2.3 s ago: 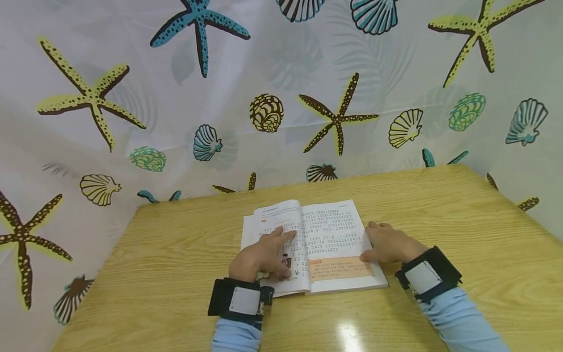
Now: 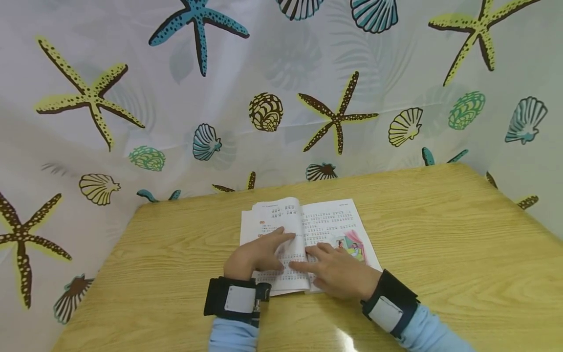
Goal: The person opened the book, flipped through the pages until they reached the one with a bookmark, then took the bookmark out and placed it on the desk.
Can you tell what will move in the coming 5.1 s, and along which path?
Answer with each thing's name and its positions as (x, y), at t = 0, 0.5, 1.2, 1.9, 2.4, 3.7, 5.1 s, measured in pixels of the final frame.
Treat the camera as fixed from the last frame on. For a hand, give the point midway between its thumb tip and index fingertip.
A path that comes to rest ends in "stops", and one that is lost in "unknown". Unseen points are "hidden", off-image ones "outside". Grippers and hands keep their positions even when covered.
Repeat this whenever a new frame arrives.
right hand: (301, 267) (310, 258) (348, 251) (357, 244) (362, 249) (358, 226) (305, 270)

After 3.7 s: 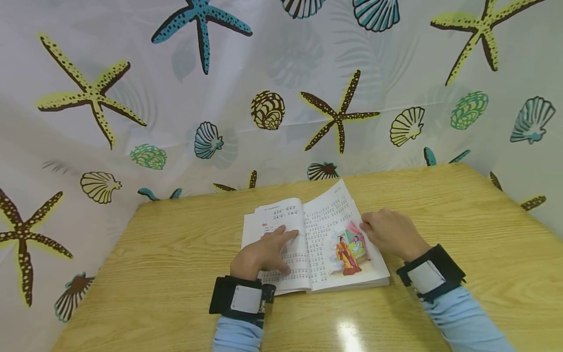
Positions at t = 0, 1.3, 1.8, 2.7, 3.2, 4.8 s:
right hand: (360, 226) (306, 269) (306, 267) (330, 254) (357, 245) (343, 224)

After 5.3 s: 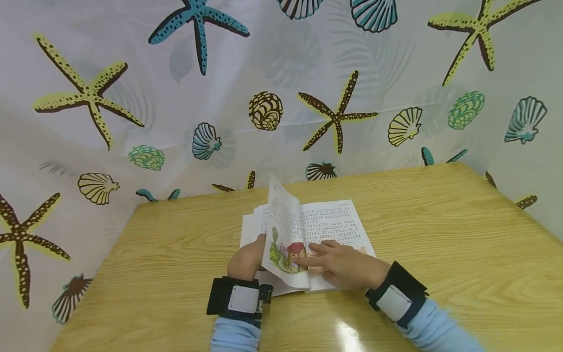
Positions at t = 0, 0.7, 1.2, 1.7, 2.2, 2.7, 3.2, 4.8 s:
right hand: (309, 261) (306, 261) (309, 260) (344, 245) (353, 240) (361, 239) (357, 230) (309, 261)

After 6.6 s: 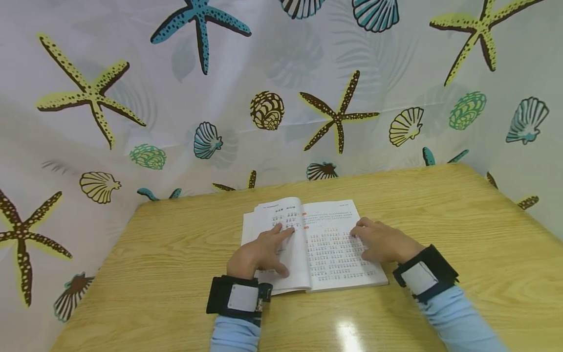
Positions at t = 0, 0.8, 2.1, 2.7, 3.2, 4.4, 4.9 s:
right hand: (353, 245) (356, 242) (357, 228) (363, 237) (360, 227) (304, 263) (305, 263)

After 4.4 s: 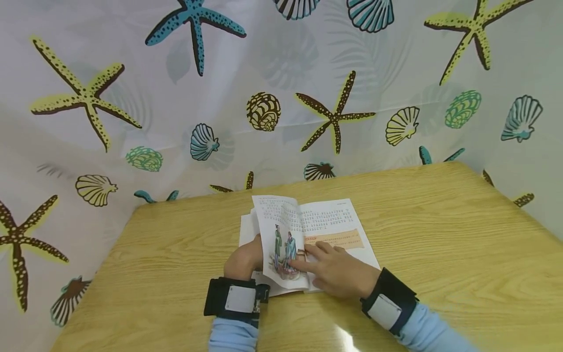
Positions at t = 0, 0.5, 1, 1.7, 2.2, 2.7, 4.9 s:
right hand: (302, 264) (302, 264) (302, 265) (330, 254) (354, 242) (361, 244) (304, 262)

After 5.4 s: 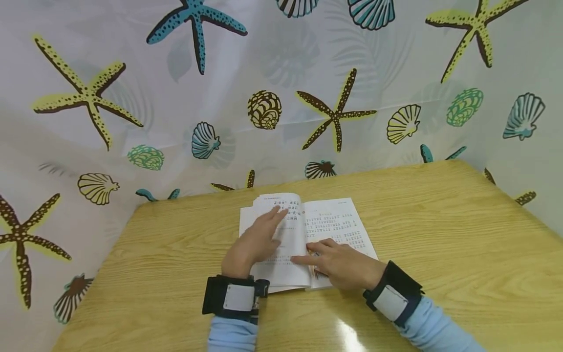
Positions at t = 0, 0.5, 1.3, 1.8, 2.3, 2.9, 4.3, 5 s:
left hand: (284, 223) (292, 246) unknown
right hand: (306, 259) (306, 257) (354, 243) (360, 236) (361, 240) (357, 225) (307, 265) (306, 265)

